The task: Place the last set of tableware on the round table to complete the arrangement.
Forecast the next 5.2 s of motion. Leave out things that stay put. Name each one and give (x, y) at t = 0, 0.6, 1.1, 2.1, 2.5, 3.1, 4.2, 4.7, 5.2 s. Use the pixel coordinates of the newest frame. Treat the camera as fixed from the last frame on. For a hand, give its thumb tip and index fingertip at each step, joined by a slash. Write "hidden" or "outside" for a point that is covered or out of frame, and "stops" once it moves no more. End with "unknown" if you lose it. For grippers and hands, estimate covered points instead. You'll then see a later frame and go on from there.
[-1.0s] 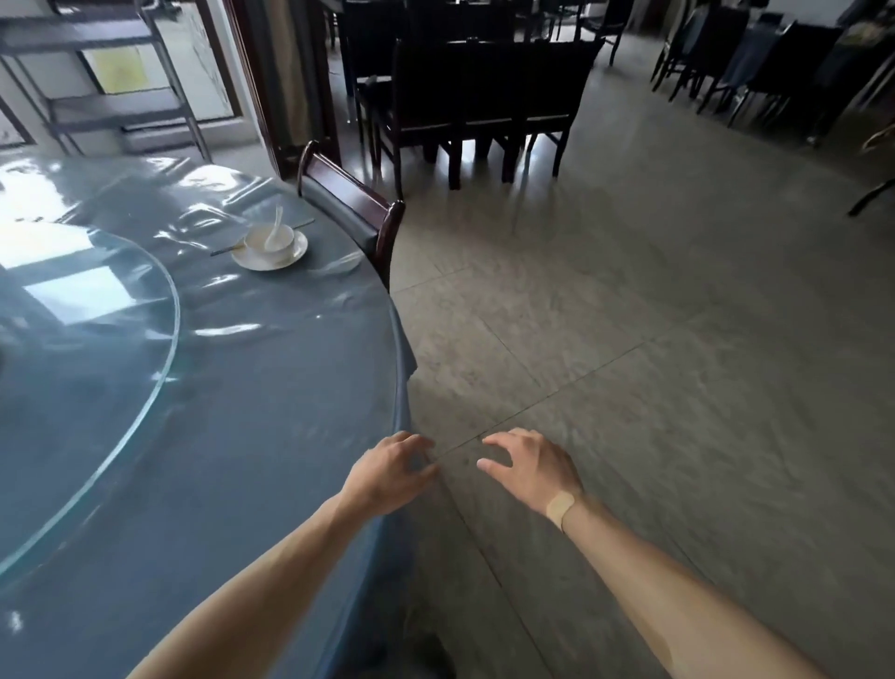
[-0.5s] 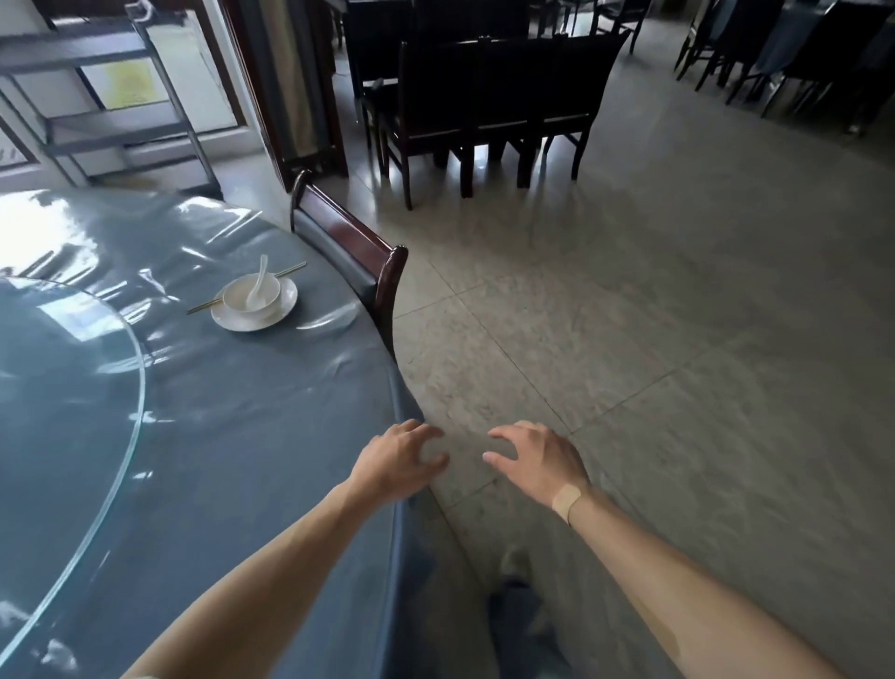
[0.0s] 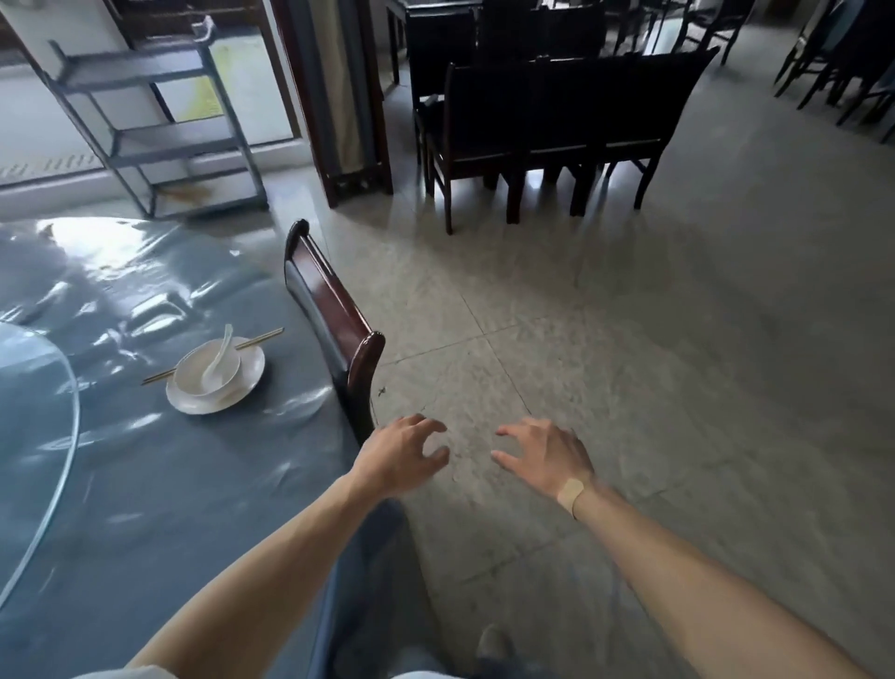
white tableware set (plate, bowl, spoon and chopsticks): (215, 375) (215, 375) (215, 375) (215, 375) (215, 375) (221, 374) (230, 371) stops
left hand: (447, 448)/(446, 426) (458, 292)/(453, 284) (378, 235)/(370, 230) (240, 275)/(223, 304) (213, 361)/(200, 381) (221, 406)/(202, 426) (239, 400)/(207, 407) (240, 397)/(208, 398) (240, 396)/(209, 397)
right hand: (491, 448)/(497, 426) (471, 291)/(475, 283) (393, 231)/(394, 227) (250, 260)/(235, 266) (217, 302)/(201, 311) (214, 342)/(190, 351) (223, 335)/(192, 352) stops

